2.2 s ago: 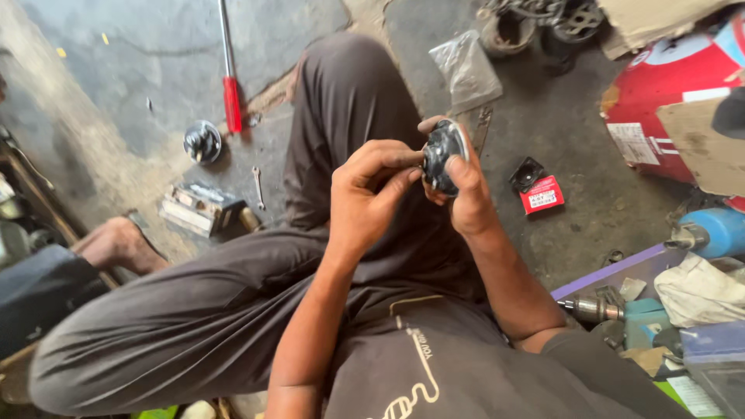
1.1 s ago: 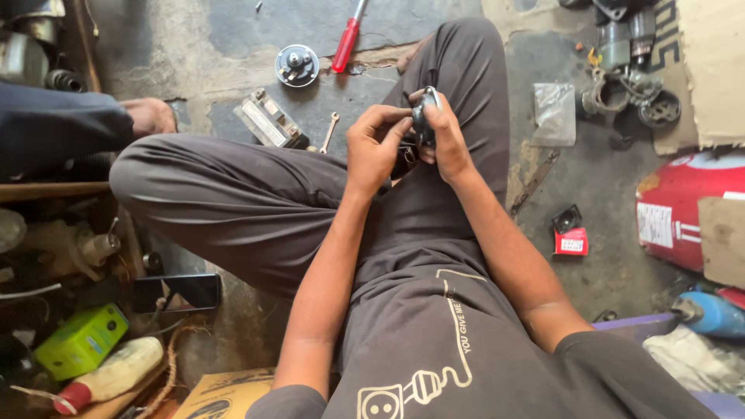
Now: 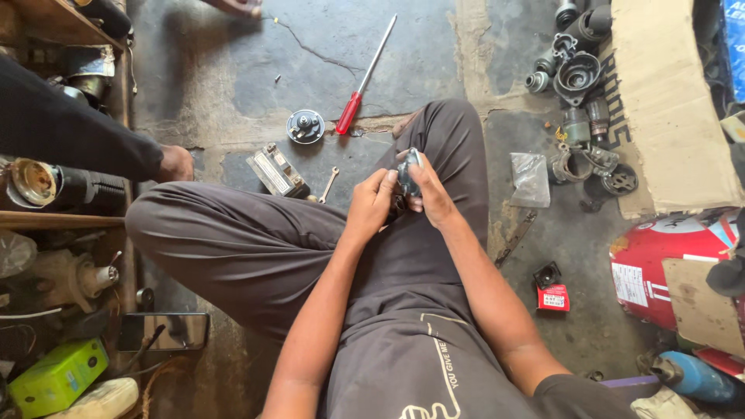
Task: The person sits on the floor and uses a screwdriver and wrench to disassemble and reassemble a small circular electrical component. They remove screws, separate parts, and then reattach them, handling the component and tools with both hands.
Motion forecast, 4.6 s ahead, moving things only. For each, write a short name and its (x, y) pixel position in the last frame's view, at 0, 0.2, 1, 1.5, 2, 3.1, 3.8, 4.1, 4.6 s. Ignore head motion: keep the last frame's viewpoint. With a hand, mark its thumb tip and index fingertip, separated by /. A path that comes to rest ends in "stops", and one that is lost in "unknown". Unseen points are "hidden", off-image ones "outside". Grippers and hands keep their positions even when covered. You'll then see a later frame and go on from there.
round black and chrome horn: (407, 175) (406, 176) (409, 174) (402, 180) (404, 178) (418, 174) (310, 207) (276, 219) (277, 204)
left hand: (396, 172)/(394, 186) (392, 178)/(388, 186) (391, 181)/(387, 180) (385, 180)/(387, 198) (390, 181)/(389, 194) (373, 174)/(360, 159) (290, 215)/(296, 183) (266, 227)/(262, 199) (248, 205)/(258, 188)
right hand: (417, 164)/(400, 160) (412, 168)/(397, 162) (414, 167)/(396, 163) (404, 176)/(393, 166) (406, 176)/(394, 165) (430, 161)/(403, 156) (337, 175)/(330, 177) (333, 182)/(335, 181) (333, 182)/(328, 174)

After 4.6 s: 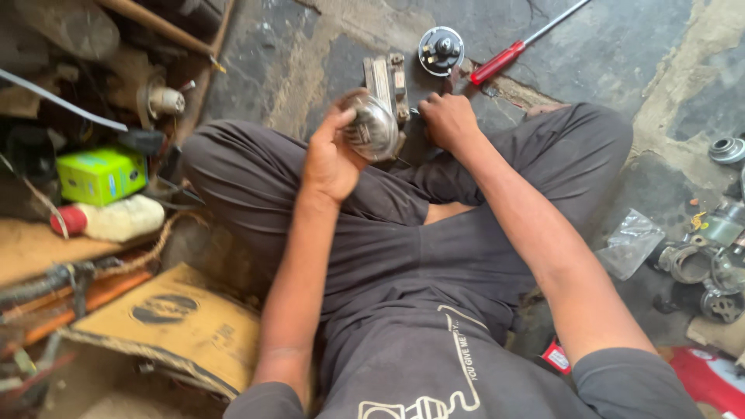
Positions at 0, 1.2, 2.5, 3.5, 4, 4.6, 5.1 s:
round black and chrome horn: (370, 128) (380, 138) (382, 144) (400, 157) (402, 150) (401, 156) (408, 161)
small silver wrench: (417, 112) (423, 182) (402, 188) (418, 196) (427, 184) (426, 186) (433, 191)
left hand: (343, 113)/(360, 98) (356, 117)/(389, 85) (359, 117)/(404, 100) (386, 126)/(420, 126) (398, 144)/(419, 115) (409, 146)/(420, 127) (420, 156)/(430, 135)
right hand: (427, 125)/(428, 112) (432, 190)/(428, 176) (413, 195)/(411, 181) (427, 193)/(425, 189) (433, 184)/(434, 179) (430, 188)/(434, 183) (439, 193)/(440, 187)

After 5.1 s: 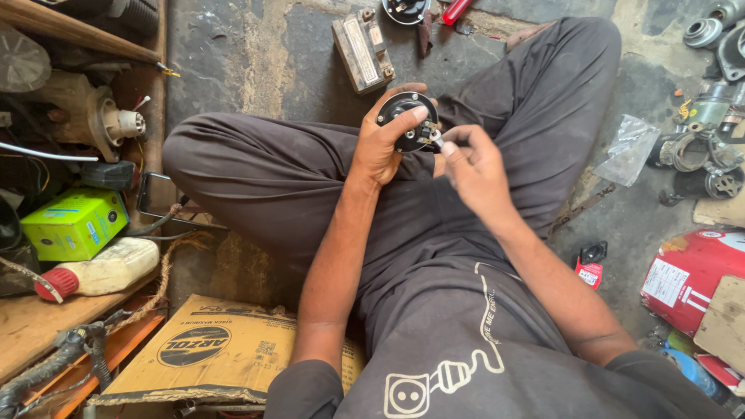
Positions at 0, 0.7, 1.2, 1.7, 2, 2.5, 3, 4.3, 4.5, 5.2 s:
round black and chrome horn: (407, 121) (410, 142) (409, 133) (406, 117) (410, 103) (403, 104) (396, 116) (397, 112) (402, 129) (396, 113)
small silver wrench: (442, 144) (444, 162) (454, 146) (462, 126) (446, 133) (432, 140) (427, 145) (430, 132) (435, 148) (428, 132)
left hand: (420, 111)/(423, 88) (423, 137)/(434, 120) (410, 110)/(422, 102) (389, 94)/(411, 86) (390, 93)/(403, 70) (405, 115)/(390, 65) (389, 92)/(402, 82) (395, 91)/(407, 98) (408, 103)/(417, 113) (396, 93)/(406, 97)
right hand: (445, 146)/(444, 140) (447, 162)/(445, 154) (440, 150)/(441, 142) (464, 129)/(459, 127) (452, 132)/(446, 129) (434, 137)/(429, 135) (424, 144)/(428, 145) (427, 132)/(428, 135) (431, 147)/(435, 148) (424, 132)/(423, 136)

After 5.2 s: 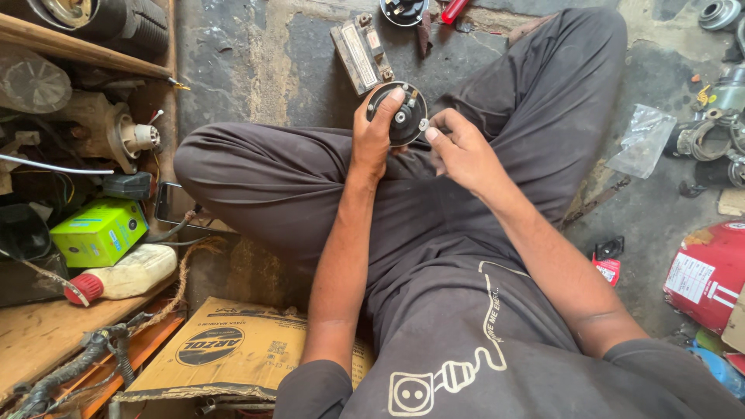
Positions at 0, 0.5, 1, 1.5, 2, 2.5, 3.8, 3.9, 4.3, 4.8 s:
round black and chrome horn: (397, 114) (400, 115) (402, 113) (411, 110) (404, 115) (421, 134) (420, 136) (418, 127) (408, 117) (407, 116)
small silver wrench: (430, 132) (448, 124) (435, 130) (441, 139) (438, 133) (454, 150) (451, 151) (451, 140) (444, 132) (444, 131)
left hand: (395, 94)/(406, 98) (400, 92)/(412, 99) (400, 91)/(410, 92) (411, 97)/(415, 84) (404, 95)/(416, 93) (427, 116)/(436, 119) (429, 115)/(437, 124) (423, 107)/(432, 115) (409, 95)/(419, 101) (409, 94)/(419, 98)
right hand: (425, 132)/(425, 135) (448, 130)/(445, 138) (434, 130)/(427, 140) (439, 127)/(435, 139) (437, 131)/(434, 140) (454, 152)/(455, 159) (451, 151)/(455, 156) (453, 142)/(458, 147) (444, 132)/(441, 147) (445, 127)/(440, 145)

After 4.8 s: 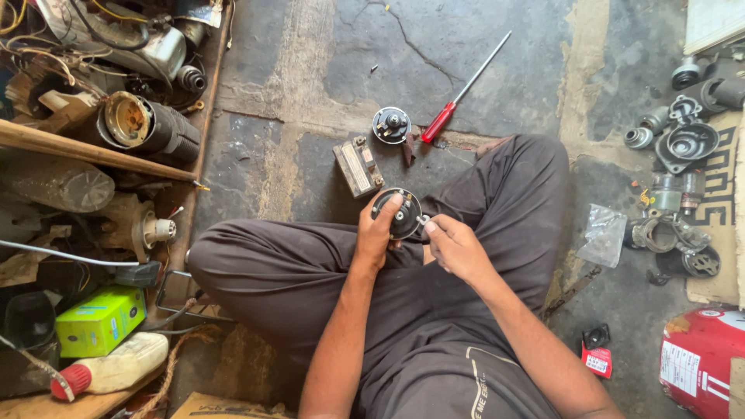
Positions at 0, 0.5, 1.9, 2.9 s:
round black and chrome horn: (396, 214) (399, 215) (383, 206) (397, 216)
left hand: (397, 197)/(406, 200) (402, 200)/(408, 200) (381, 195)/(380, 177) (394, 209)/(397, 189)

